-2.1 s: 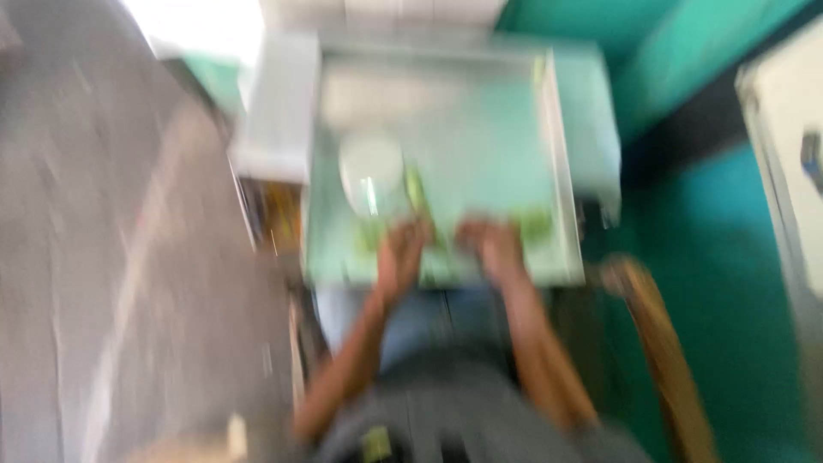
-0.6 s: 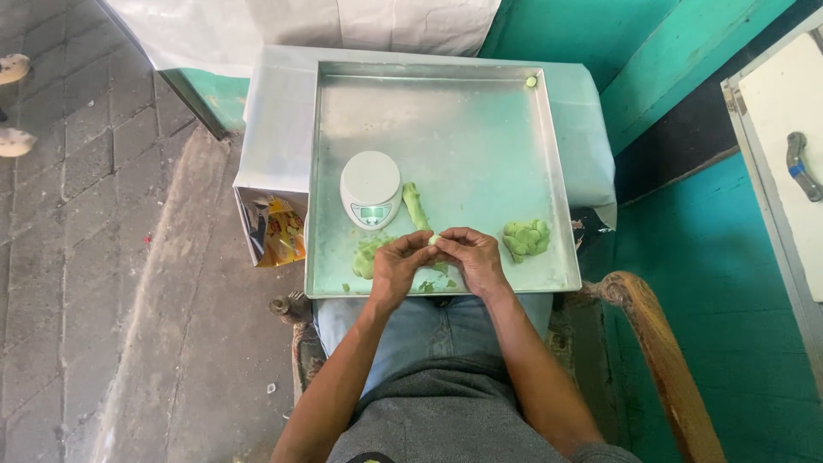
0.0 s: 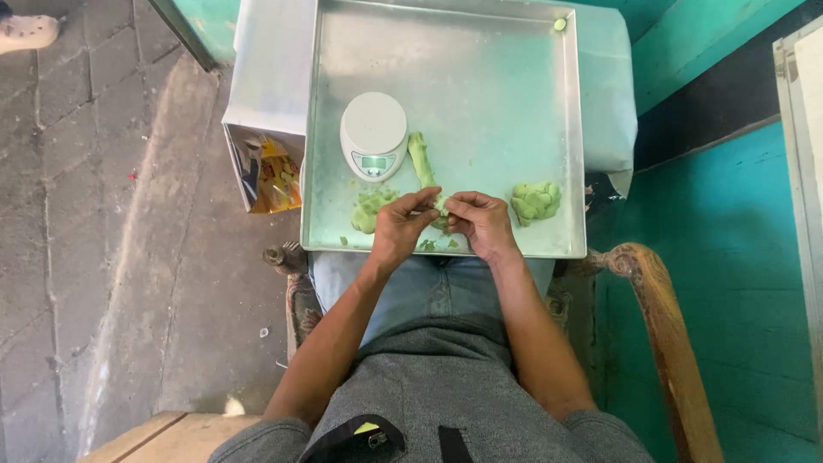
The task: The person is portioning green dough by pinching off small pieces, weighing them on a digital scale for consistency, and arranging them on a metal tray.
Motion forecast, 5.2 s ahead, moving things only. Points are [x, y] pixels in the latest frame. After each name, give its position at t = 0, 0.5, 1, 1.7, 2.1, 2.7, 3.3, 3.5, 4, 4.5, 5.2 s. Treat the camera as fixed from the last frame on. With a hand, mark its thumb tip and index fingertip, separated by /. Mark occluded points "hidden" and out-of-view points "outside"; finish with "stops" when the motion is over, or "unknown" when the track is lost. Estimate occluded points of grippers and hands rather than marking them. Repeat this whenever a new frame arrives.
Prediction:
small green dough ball: [441, 203] [440, 201] [442, 206] [439, 208] [442, 203] [438, 206] [450, 220] [444, 210] [441, 214] [443, 208] [441, 215]
left hand: [438, 212]/[434, 189] [437, 207]/[433, 199] [439, 203]/[445, 210] [435, 205]/[438, 206] [443, 204]/[440, 196] [435, 203]/[442, 197] [450, 229]/[450, 206] [445, 214]/[441, 203] [438, 207]/[437, 219] [444, 210]/[443, 201] [436, 211]/[438, 207]
right hand: [448, 201]/[451, 201] [445, 203]/[447, 198] [440, 209]/[441, 199] [440, 216]/[447, 190] [435, 209]/[439, 203] [440, 212]/[444, 199] [455, 220]/[453, 218] [453, 208]/[452, 206] [440, 220]/[443, 197] [443, 213]/[445, 196] [440, 221]/[444, 203]

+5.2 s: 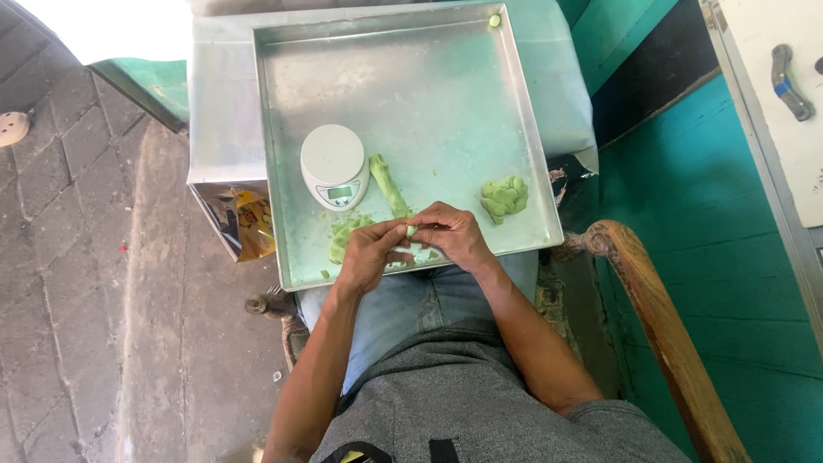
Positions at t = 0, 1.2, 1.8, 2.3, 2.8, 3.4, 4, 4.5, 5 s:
small green dough ball: [411, 231] [411, 227] [412, 229] [441, 202] [444, 195] [440, 203] [445, 189] [442, 200] [440, 195]
left hand: [405, 229]/[409, 224] [404, 225]/[405, 225] [415, 224]/[410, 246] [388, 226]/[397, 230] [352, 223]/[355, 212] stops
right hand: [410, 238]/[411, 219] [410, 234]/[414, 220] [401, 239]/[402, 222] [434, 206]/[424, 194] [439, 199]/[436, 187] [430, 207]/[432, 197] [441, 187]/[440, 213] [432, 203]/[431, 194] [432, 200]/[428, 191]

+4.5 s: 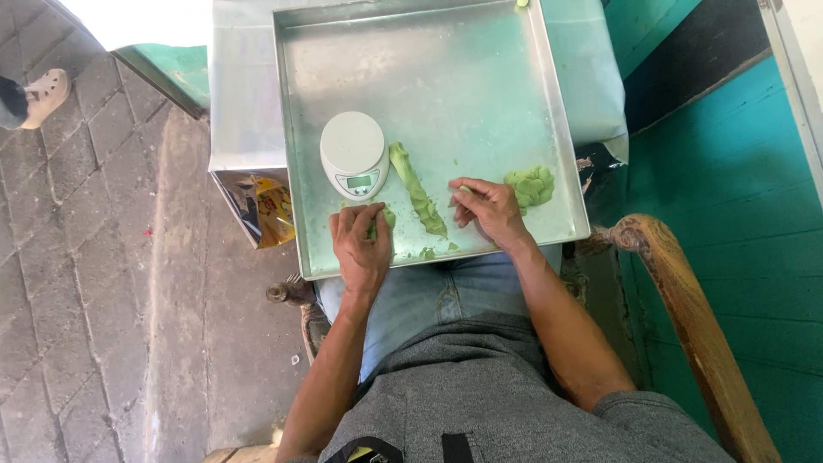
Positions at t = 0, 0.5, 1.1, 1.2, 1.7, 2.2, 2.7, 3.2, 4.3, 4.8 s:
right hand: [454, 193]/[453, 184] [455, 190]/[450, 180] [462, 187]/[464, 184] [466, 182]/[464, 178] [465, 185]/[463, 179] [470, 180]/[466, 183] [462, 184]/[461, 186] [473, 176]/[468, 195] [461, 189]/[460, 181] [462, 189]/[461, 175]

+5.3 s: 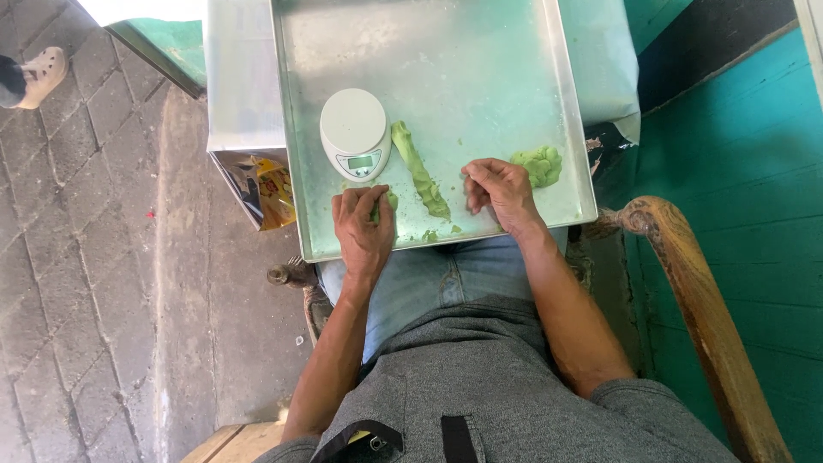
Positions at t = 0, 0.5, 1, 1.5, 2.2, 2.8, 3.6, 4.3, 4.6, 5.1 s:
small green dough ball: [467, 172] [474, 169] [470, 163] [471, 169] [470, 175] [473, 184] [458, 193] [459, 195] [465, 189] [465, 185]
right hand: [468, 166]/[465, 170] [465, 169]/[463, 160] [471, 168]/[469, 153] [466, 173]/[465, 158] [472, 173]/[467, 171] [470, 171]/[467, 181] [451, 195]/[452, 187] [451, 197]/[451, 192] [465, 181]/[457, 184] [465, 185]/[460, 181]

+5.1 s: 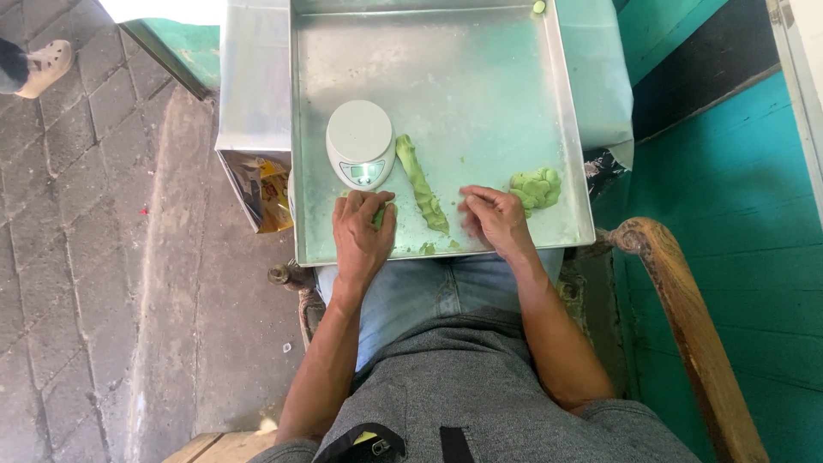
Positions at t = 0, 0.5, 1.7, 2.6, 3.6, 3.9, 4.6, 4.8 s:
small green dough ball: [467, 198] [470, 196] [479, 195] hidden [521, 131] [520, 47] stops
left hand: [390, 208]/[392, 197] [389, 207]/[392, 196] [389, 207]/[393, 196] [447, 224]/[456, 203] [426, 218]/[439, 197] stops
right hand: [466, 198]/[462, 194] [463, 199]/[458, 193] [466, 198]/[464, 186] [449, 215]/[444, 207] [464, 203]/[471, 184] [442, 220]/[457, 214] [432, 225]/[448, 218] [435, 226]/[448, 219]

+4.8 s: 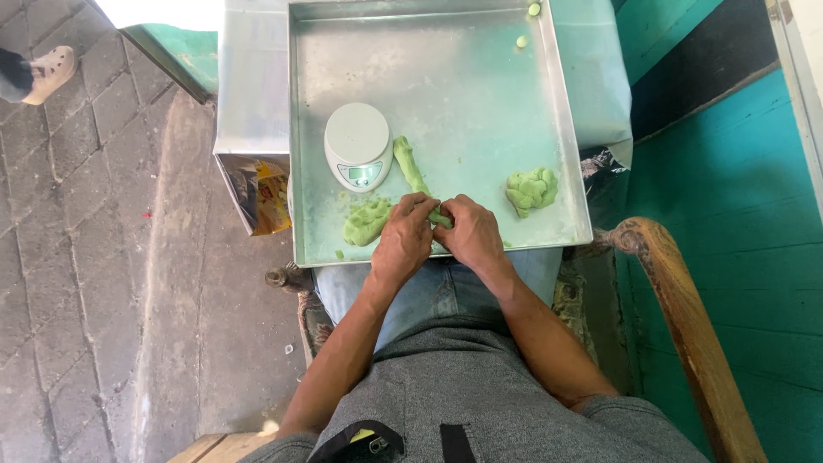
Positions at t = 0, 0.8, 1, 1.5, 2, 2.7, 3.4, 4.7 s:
small green dough piece: hidden [452, 217] [456, 209] [378, 153] [366, 132] [439, 202] [435, 205] [442, 217]
left hand: [425, 222]/[439, 202] [425, 223]/[435, 202] [428, 224]/[430, 193] [378, 160]/[380, 144] [364, 146]/[364, 127] [434, 209]/[432, 195] [439, 211]/[432, 201] [442, 224]/[442, 205]
right hand: [432, 227]/[445, 219] [449, 226]/[441, 211] [455, 205]/[464, 195] [443, 198]/[446, 201] [449, 200]/[449, 204] [443, 203]/[444, 195] [440, 207]/[440, 201] [447, 211]/[448, 214]

